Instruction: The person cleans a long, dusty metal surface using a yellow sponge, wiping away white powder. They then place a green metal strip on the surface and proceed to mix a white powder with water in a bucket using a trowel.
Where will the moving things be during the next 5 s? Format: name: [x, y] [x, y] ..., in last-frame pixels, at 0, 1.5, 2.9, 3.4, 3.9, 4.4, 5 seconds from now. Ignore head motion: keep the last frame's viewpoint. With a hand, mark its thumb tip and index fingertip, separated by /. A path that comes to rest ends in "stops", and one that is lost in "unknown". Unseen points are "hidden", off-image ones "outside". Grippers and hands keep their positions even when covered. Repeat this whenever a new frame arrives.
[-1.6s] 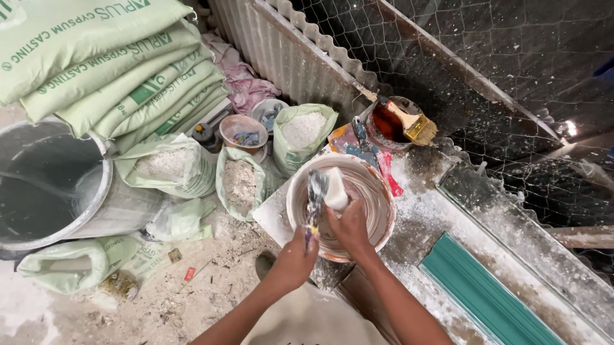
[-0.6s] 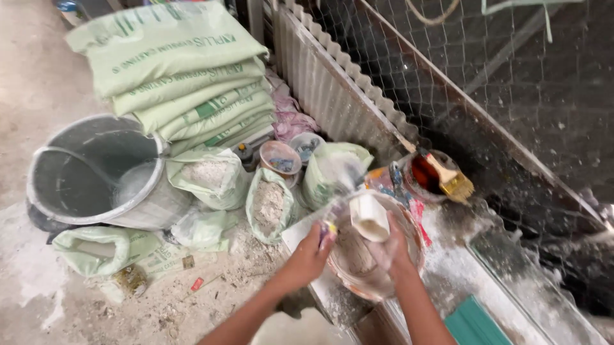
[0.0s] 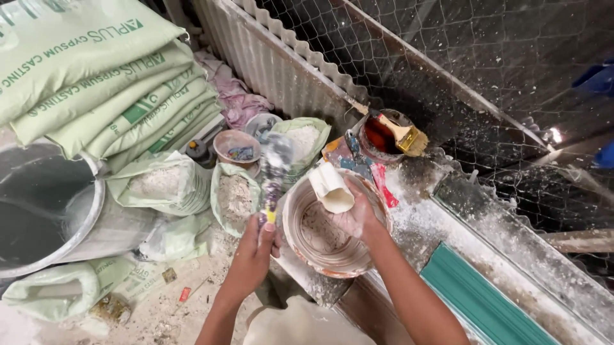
orange plaster-coated bucket: [334, 224] [334, 224] [334, 224] [334, 224] [330, 225] [272, 213] [220, 229]
white plastic scoop: [331, 188] [313, 195] [345, 166] [393, 206] [386, 210] stops
putty knife with purple and yellow handle: [272, 190] [275, 220] [277, 189] [271, 163] hidden hidden hidden
left hand: [271, 225]/[276, 223] [281, 253]/[267, 232] [282, 222]/[284, 219] [267, 174]/[265, 166] [293, 175]/[305, 187] [235, 169]/[255, 170] [229, 203]/[212, 186]
right hand: [348, 177]/[326, 176] [320, 213]/[320, 182] [365, 165]/[344, 164] [409, 201]/[396, 202] [401, 225]/[392, 222] [328, 211]/[331, 187] [272, 191]/[273, 167]

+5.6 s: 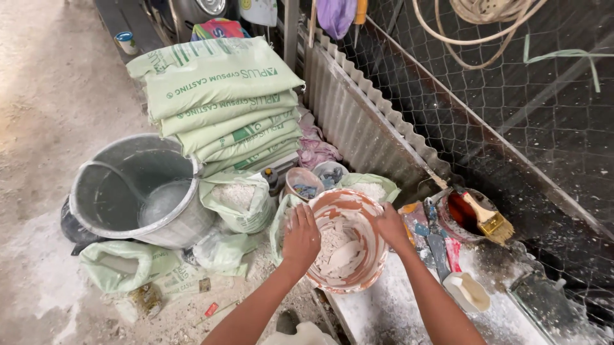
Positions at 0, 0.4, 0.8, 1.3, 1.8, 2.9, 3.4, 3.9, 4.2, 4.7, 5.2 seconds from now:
orange plaster-coated bucket: [342, 241] [342, 239] [358, 248] [351, 231] [363, 225] [393, 243] [399, 250] [407, 251] [412, 248] [417, 250] [413, 254]
left hand: [313, 229]/[307, 206] [318, 214]/[306, 195] [343, 222]/[334, 208] [319, 239]/[316, 217] [316, 235]/[307, 224] [350, 229]/[339, 217] [386, 220]/[372, 210] [364, 245]/[372, 229] [359, 231]/[357, 225] [385, 219]/[381, 214] [364, 250]/[376, 229]
right hand: [377, 217]/[380, 204] [376, 248]/[401, 234] [382, 254]/[390, 237] [384, 213]/[381, 200] [386, 254]/[393, 246] [393, 220]/[405, 212] [410, 270]/[419, 254] [431, 255]/[427, 239] [429, 263]/[434, 251] [433, 285]/[437, 265] [439, 270]/[439, 252]

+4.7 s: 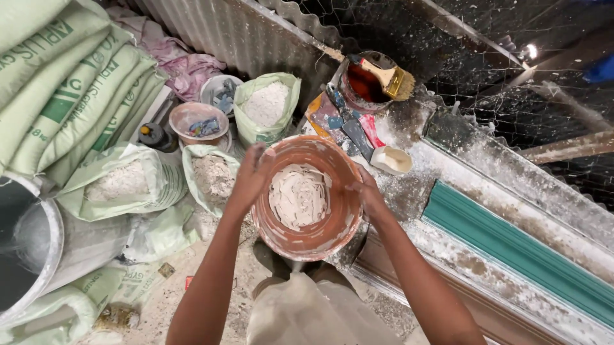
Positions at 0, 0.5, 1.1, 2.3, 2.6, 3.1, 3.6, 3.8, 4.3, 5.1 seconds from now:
orange plaster-coated bucket: [307, 197] [306, 201] [333, 199] [294, 211] [269, 211] [271, 221] [270, 221] [267, 220] [274, 224] [272, 229]
putty knife with purple and yellow handle: hidden hidden hidden [188, 237] [255, 218] hidden hidden hidden hidden hidden
left hand: [273, 156]/[268, 149] [269, 199]/[270, 171] [247, 172]/[246, 159] [210, 254]/[193, 243] [268, 239]/[250, 228] [271, 202]/[265, 189] [251, 190]/[249, 182] [257, 201]/[256, 196] [255, 205]/[255, 187] [289, 207]/[289, 207]
right hand: [351, 186]/[348, 163] [352, 166]/[347, 147] [374, 210]/[382, 200] [323, 174]/[319, 145] [275, 174]/[258, 155] [266, 188]/[244, 174] [269, 189]/[248, 172] [266, 186]/[248, 167] [270, 187]/[257, 174] [263, 193]/[255, 174]

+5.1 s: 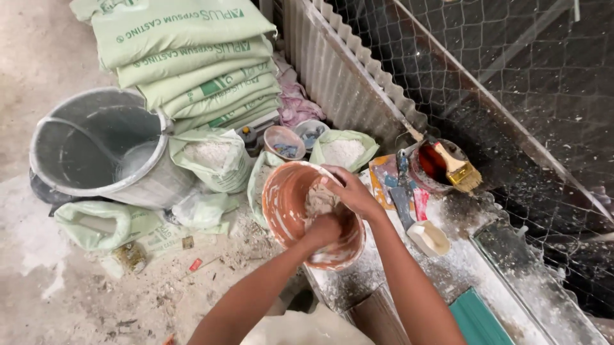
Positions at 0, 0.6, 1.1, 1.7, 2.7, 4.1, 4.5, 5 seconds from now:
orange plaster-coated bucket: [313, 215] [312, 213] [315, 212] [318, 210] [309, 201] [308, 208] stops
putty knife with purple and yellow handle: hidden hidden [310, 226] hidden hidden hidden hidden [284, 209]
left hand: [329, 218]/[328, 221] [328, 209]/[319, 208] [327, 207]/[323, 209] [332, 204]/[333, 203] [326, 211]/[324, 211] [296, 184]/[297, 164] [271, 197]/[273, 189] [275, 204]/[276, 197]
right hand: [323, 181]/[322, 168] [324, 179]/[320, 168] [325, 178]/[321, 167] [325, 176]/[320, 164] [317, 161]/[313, 158] [313, 160]/[312, 158] [311, 161]/[310, 158] [306, 161]/[304, 160]

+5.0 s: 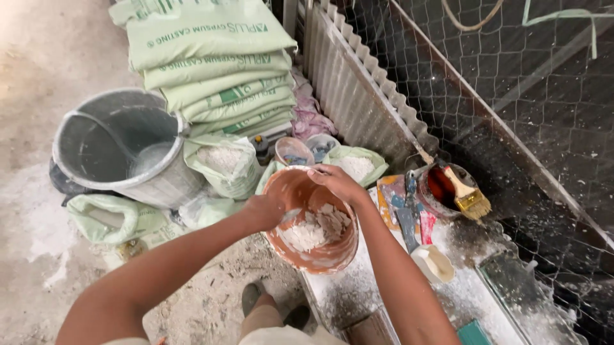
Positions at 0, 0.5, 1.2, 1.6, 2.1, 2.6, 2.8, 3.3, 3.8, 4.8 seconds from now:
orange plaster-coated bucket: [309, 219] [307, 221] [309, 215] [305, 214] [311, 208] [310, 211] [316, 211] [320, 211] [327, 212] [334, 220]
putty knife with purple and yellow handle: [285, 218] [317, 247] hidden hidden [327, 269] [324, 258] [315, 261] [324, 277] [362, 263] [368, 272]
left hand: [276, 211]/[278, 205] [321, 250]/[319, 239] [274, 221]/[276, 217] [304, 254]/[310, 251] [334, 251]/[340, 247] [342, 253]/[333, 256] [336, 253]/[333, 250] [350, 250]/[347, 247] [361, 225]/[366, 234] [378, 241]/[377, 256]
right hand: [311, 172]/[309, 171] [311, 179]/[311, 172] [330, 185]/[330, 171] [328, 182]/[329, 170] [339, 175]/[339, 170] [337, 182]/[336, 171] [345, 182]/[344, 174] [348, 182]/[348, 174] [369, 188]/[362, 183] [382, 199]/[375, 190]

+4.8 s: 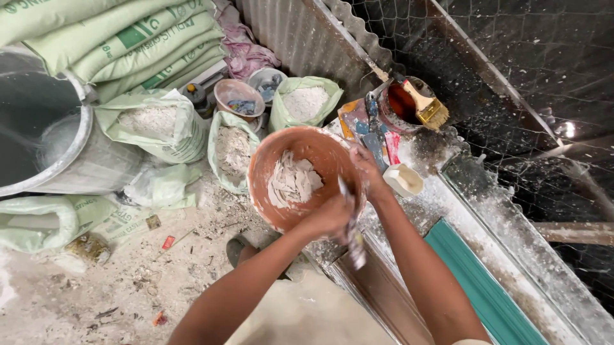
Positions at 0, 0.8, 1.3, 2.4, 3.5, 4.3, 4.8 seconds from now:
orange plaster-coated bucket: [306, 182] [283, 176] [281, 179] [287, 180] [271, 188] [272, 193] [277, 194]
putty knife with purple and yellow handle: [350, 226] [234, 159] [207, 152] [211, 173] hidden [238, 190] [241, 188]
left hand: [355, 194]/[356, 208] [246, 165]/[246, 163] [252, 146]/[251, 140] [247, 181]/[249, 170] [260, 165]/[258, 161] [269, 197]/[265, 196] [266, 197]/[267, 192]
right hand: [352, 150]/[342, 140] [303, 132]/[301, 133] [296, 138]/[295, 135] [312, 135]/[308, 128] [275, 145]/[275, 137] stops

